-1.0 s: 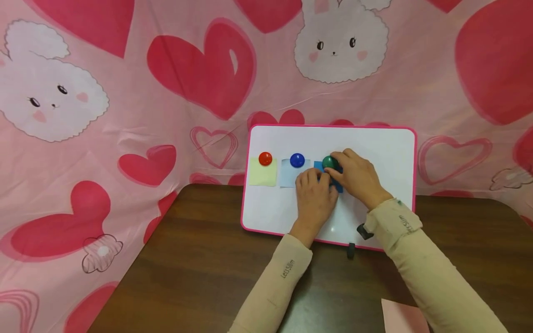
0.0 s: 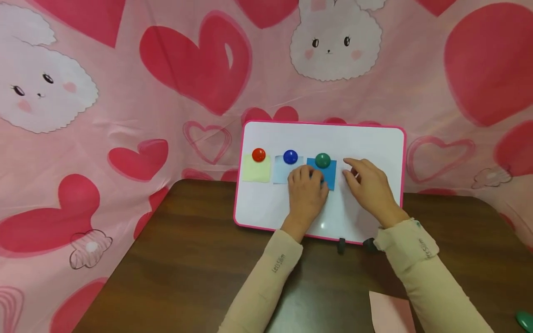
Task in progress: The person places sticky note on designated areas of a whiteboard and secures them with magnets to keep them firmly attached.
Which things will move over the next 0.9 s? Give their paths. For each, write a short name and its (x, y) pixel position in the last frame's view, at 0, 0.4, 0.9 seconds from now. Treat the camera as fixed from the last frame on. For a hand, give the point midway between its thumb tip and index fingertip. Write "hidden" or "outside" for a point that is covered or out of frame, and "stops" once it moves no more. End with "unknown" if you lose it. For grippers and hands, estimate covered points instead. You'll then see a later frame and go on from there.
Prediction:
right hand: (345, 167) (377, 188) (436, 230)

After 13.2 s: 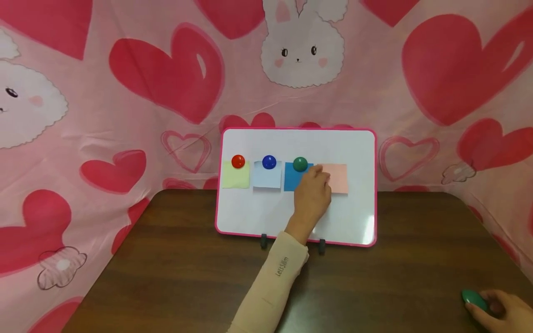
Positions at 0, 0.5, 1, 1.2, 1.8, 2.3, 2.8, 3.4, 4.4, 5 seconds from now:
round green magnet: hidden hidden hidden (464, 279) (430, 240) (405, 223) (388, 215) (372, 199) (346, 176) (335, 167)
left hand: (330, 179) (330, 180) (331, 183) (331, 184) (332, 184) (331, 184) (331, 184) (333, 184) (335, 186) (333, 190)

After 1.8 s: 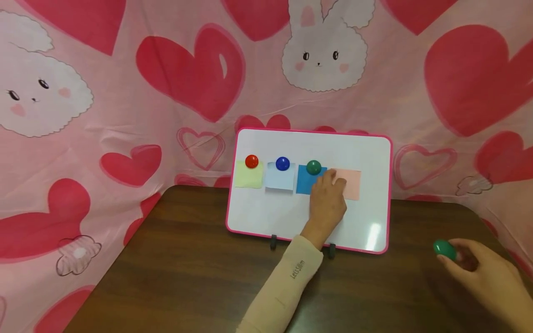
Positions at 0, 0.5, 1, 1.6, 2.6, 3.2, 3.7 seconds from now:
round green magnet: (445, 250) (420, 232) (403, 222) (387, 205) (361, 182) (349, 171) (345, 171)
right hand: (451, 254) (423, 237) (406, 226) (390, 210) (363, 185) (351, 173) (348, 172)

